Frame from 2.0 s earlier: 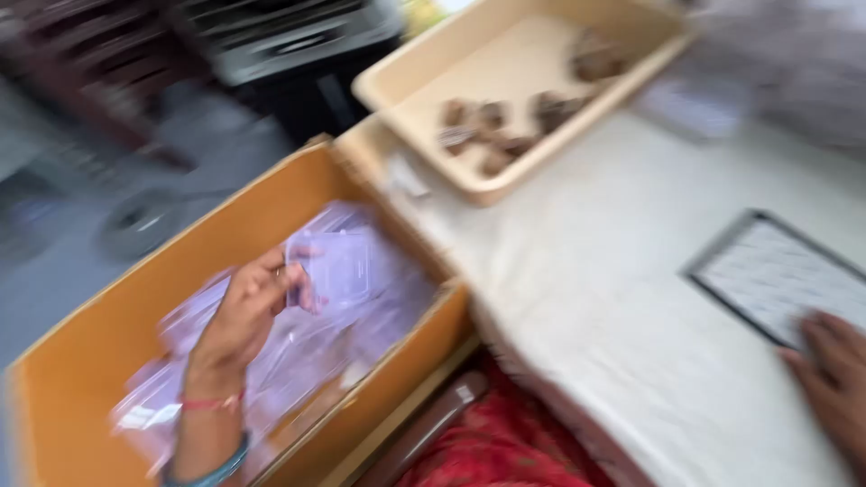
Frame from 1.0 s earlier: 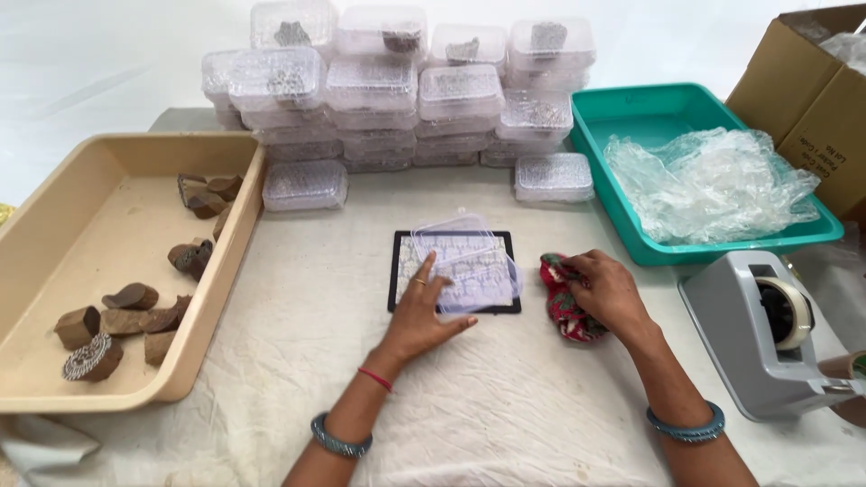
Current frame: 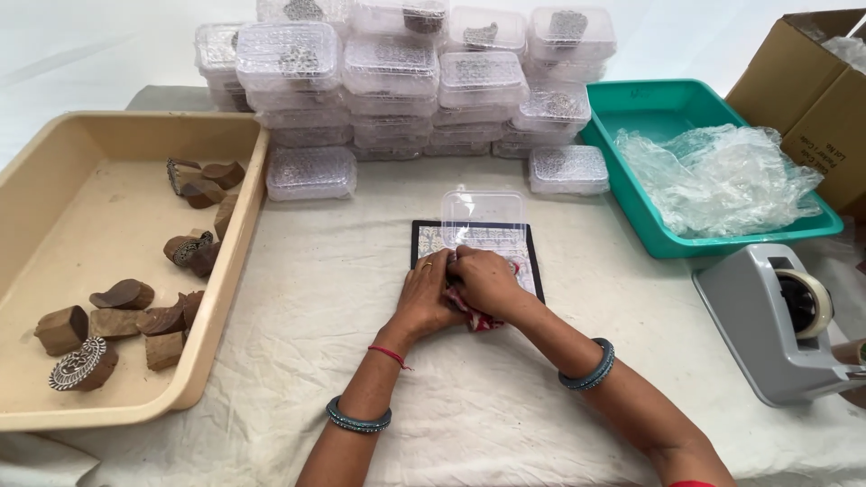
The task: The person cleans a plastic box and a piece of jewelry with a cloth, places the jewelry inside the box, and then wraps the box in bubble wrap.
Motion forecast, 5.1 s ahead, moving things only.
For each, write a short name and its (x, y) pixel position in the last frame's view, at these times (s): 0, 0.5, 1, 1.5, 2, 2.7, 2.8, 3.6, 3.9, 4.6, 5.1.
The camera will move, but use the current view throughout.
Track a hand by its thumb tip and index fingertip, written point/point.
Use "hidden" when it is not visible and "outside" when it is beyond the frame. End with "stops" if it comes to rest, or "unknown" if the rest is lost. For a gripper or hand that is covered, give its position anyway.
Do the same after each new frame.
clear hinged plastic box: (483, 250) (481, 254) (490, 274) (487, 277) (473, 255) (496, 262) (492, 262) (505, 266) (444, 231) (485, 248) (447, 228)
red and green floral cloth: (474, 306) (481, 301) (491, 243) (502, 242) (500, 282) (520, 284) (553, 282) (486, 352) (562, 281) (521, 258) (471, 277)
left hand: (473, 320)/(451, 247) (477, 327)/(451, 256) (477, 333)/(454, 258) (478, 335)/(456, 260) (483, 324)/(450, 254) (484, 326)/(473, 260) (482, 326)/(476, 262) (472, 311)/(483, 268) (459, 281)/(414, 238) (491, 309)/(444, 240) (445, 286)/(434, 242)
right hand: (463, 281)/(455, 274) (486, 281)/(483, 278) (495, 231)/(495, 218) (496, 241)/(496, 233) (509, 276)/(497, 268) (512, 317)/(495, 307) (529, 298)/(526, 286) (491, 335)/(481, 325) (601, 273)/(591, 252) (537, 251)/(527, 221) (469, 321)/(464, 297)

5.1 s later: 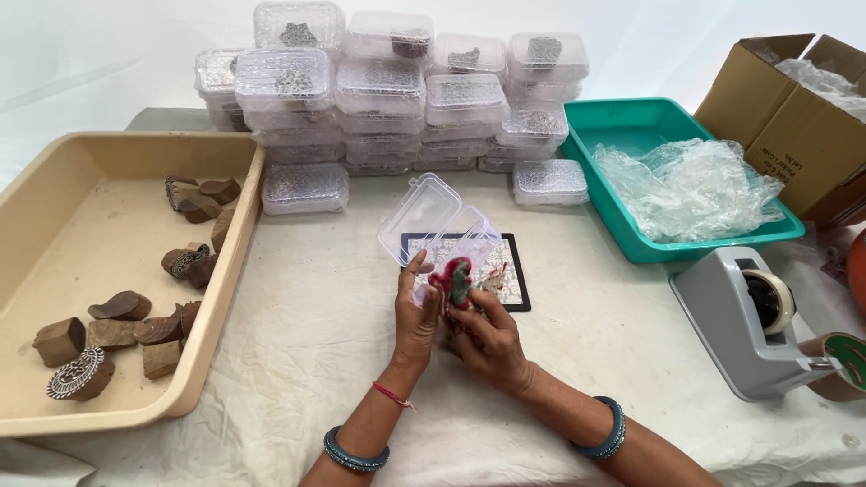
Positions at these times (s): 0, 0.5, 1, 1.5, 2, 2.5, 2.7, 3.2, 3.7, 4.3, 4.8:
clear hinged plastic box: (437, 237) (455, 250) (454, 254) (500, 328) (504, 355) (459, 315) (440, 293) (407, 255) (389, 264) (399, 256) (422, 273)
red and green floral cloth: (461, 284) (515, 259) (495, 287) (473, 321) (466, 322) (483, 306) (492, 301) (470, 304) (462, 309) (476, 322) (488, 292)
left hand: (436, 292)/(425, 252) (457, 305)/(429, 247) (440, 299)/(392, 241) (464, 296)/(440, 247) (482, 317)/(434, 252) (434, 283)/(424, 245) (416, 280)/(416, 259) (407, 281)/(400, 266) (392, 280)/(396, 273) (396, 274)/(388, 251) (419, 285)/(439, 270)
right hand: (460, 327)/(455, 303) (530, 269)/(520, 245) (516, 268)/(495, 250) (503, 292)/(461, 287) (488, 304)/(476, 296) (494, 307)/(470, 295) (496, 290)/(484, 273) (470, 300)/(480, 266) (476, 313)/(469, 298) (498, 312)/(489, 311) (449, 322)/(450, 291)

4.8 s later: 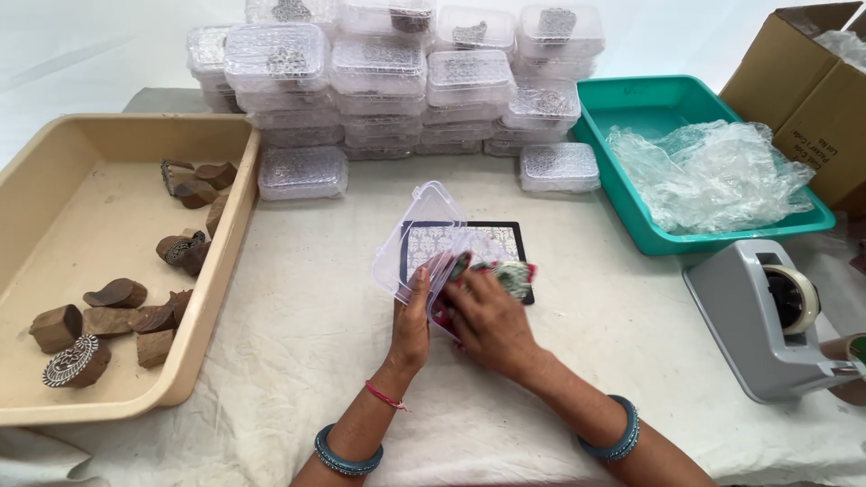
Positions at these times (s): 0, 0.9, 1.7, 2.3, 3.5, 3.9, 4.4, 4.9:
clear hinged plastic box: (426, 260) (441, 280) (465, 315) (461, 317) (454, 279) (446, 285) (453, 273) (456, 327)
red and green floral cloth: (494, 281) (505, 297) (484, 281) (477, 328) (503, 275) (490, 312) (597, 269) (435, 261)
left hand: (422, 272)/(444, 257) (440, 273)/(436, 248) (477, 310)/(479, 295) (444, 274)/(468, 257) (395, 259)/(416, 238) (427, 278)/(429, 244) (414, 258)/(407, 226) (426, 263)/(439, 263)
right hand: (453, 311)/(454, 279) (519, 280)/(503, 273) (476, 288)/(467, 261) (468, 314)/(479, 311) (504, 277)/(496, 266) (515, 318)/(488, 306) (662, 245)/(673, 215) (441, 282)/(440, 260)

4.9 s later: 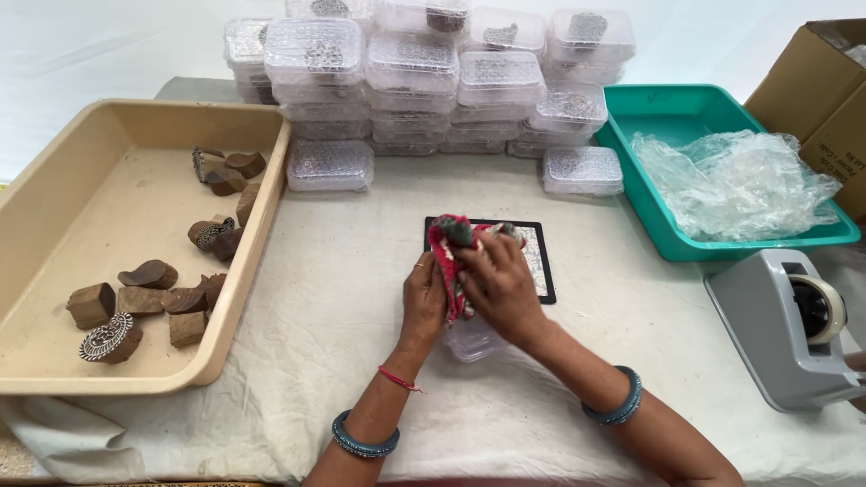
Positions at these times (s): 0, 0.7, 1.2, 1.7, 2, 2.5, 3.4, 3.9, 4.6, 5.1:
clear hinged plastic box: (472, 325) (474, 296) (493, 335) (462, 276) (486, 267) (469, 247) (475, 254) (490, 290) stops
red and green floral cloth: (457, 257) (518, 269) (496, 271) (519, 290) (536, 276) (507, 265) (609, 289) (666, 300) (666, 300) (635, 290)
left hand: (445, 260)/(456, 261) (443, 255)/(442, 231) (489, 304)/(440, 233) (430, 248)/(415, 228) (455, 263)/(456, 251) (445, 256)/(437, 252) (434, 257)/(443, 247) (439, 258)/(458, 264) (466, 286)/(448, 221) (465, 279)/(471, 245)
right hand: (459, 279)/(459, 257) (524, 289)/(514, 263) (500, 260)/(485, 269) (499, 320)/(511, 267) (539, 256)/(535, 237) (491, 290)/(494, 267) (609, 290)/(607, 263) (526, 277)/(513, 253) (550, 260)/(557, 244) (648, 294)/(656, 267)

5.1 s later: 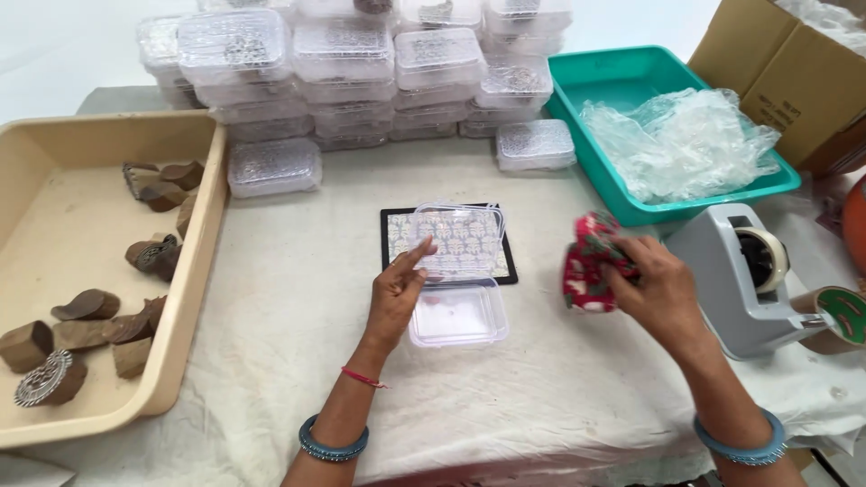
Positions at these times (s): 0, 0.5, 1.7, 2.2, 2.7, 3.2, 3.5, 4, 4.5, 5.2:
clear hinged plastic box: (457, 281) (452, 295) (456, 267) (416, 254) (437, 218) (450, 181) (433, 222) (430, 223) (426, 216) (449, 237)
red and green floral cloth: (594, 264) (457, 261) (439, 325) (586, 301) (604, 275) stops
black-bordered patterned mat: (447, 246) (447, 246) (447, 246) (447, 246) (447, 246) (444, 251) (447, 249) (450, 252) (456, 253) (447, 267)
left hand: (426, 273)/(428, 238) (428, 295)/(411, 220) (418, 258)/(419, 236) (378, 243)/(385, 234) (389, 221)/(392, 209) (388, 235)/(382, 225) (420, 250)/(402, 220) (427, 280)/(412, 261) (420, 271)/(404, 267) (433, 296)/(416, 290)
right hand: (606, 267)/(611, 240) (453, 247)/(445, 229) (434, 340)/(419, 322) (573, 284)/(562, 267) (478, 278)/(477, 271) (471, 237)/(473, 234) (464, 274)/(456, 254) (479, 230)/(474, 220) (465, 219)/(455, 206) (508, 219)/(496, 207)

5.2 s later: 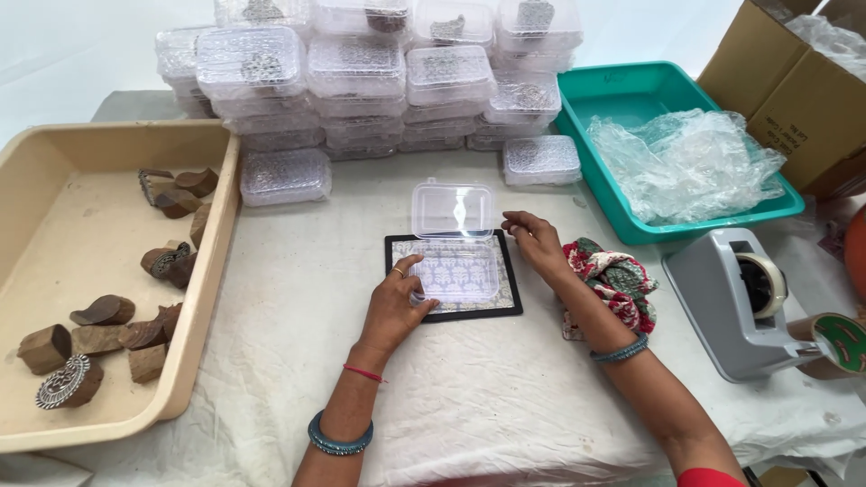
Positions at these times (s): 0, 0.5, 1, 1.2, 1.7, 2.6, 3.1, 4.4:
red and green floral cloth: (609, 287) (609, 287) (609, 287) (609, 287) (593, 303) (603, 280) stops
carved wooden block: (176, 203) (176, 203) (176, 203) (176, 203) (176, 203) (176, 203) (190, 207) (449, 295)
left hand: (437, 306)/(420, 300) (447, 298)/(421, 266) (443, 300)/(421, 271) (445, 300)/(424, 263) (443, 305)/(425, 284) (156, 213)/(152, 206) (187, 214)/(190, 198) (429, 280)/(453, 270)
right hand: (515, 229)/(502, 217) (477, 285)/(482, 262) (533, 300)/(531, 270) (644, 265)/(646, 247) (587, 269)/(583, 254) (467, 301)/(459, 267) (471, 308)/(468, 278) (529, 315)/(525, 270)

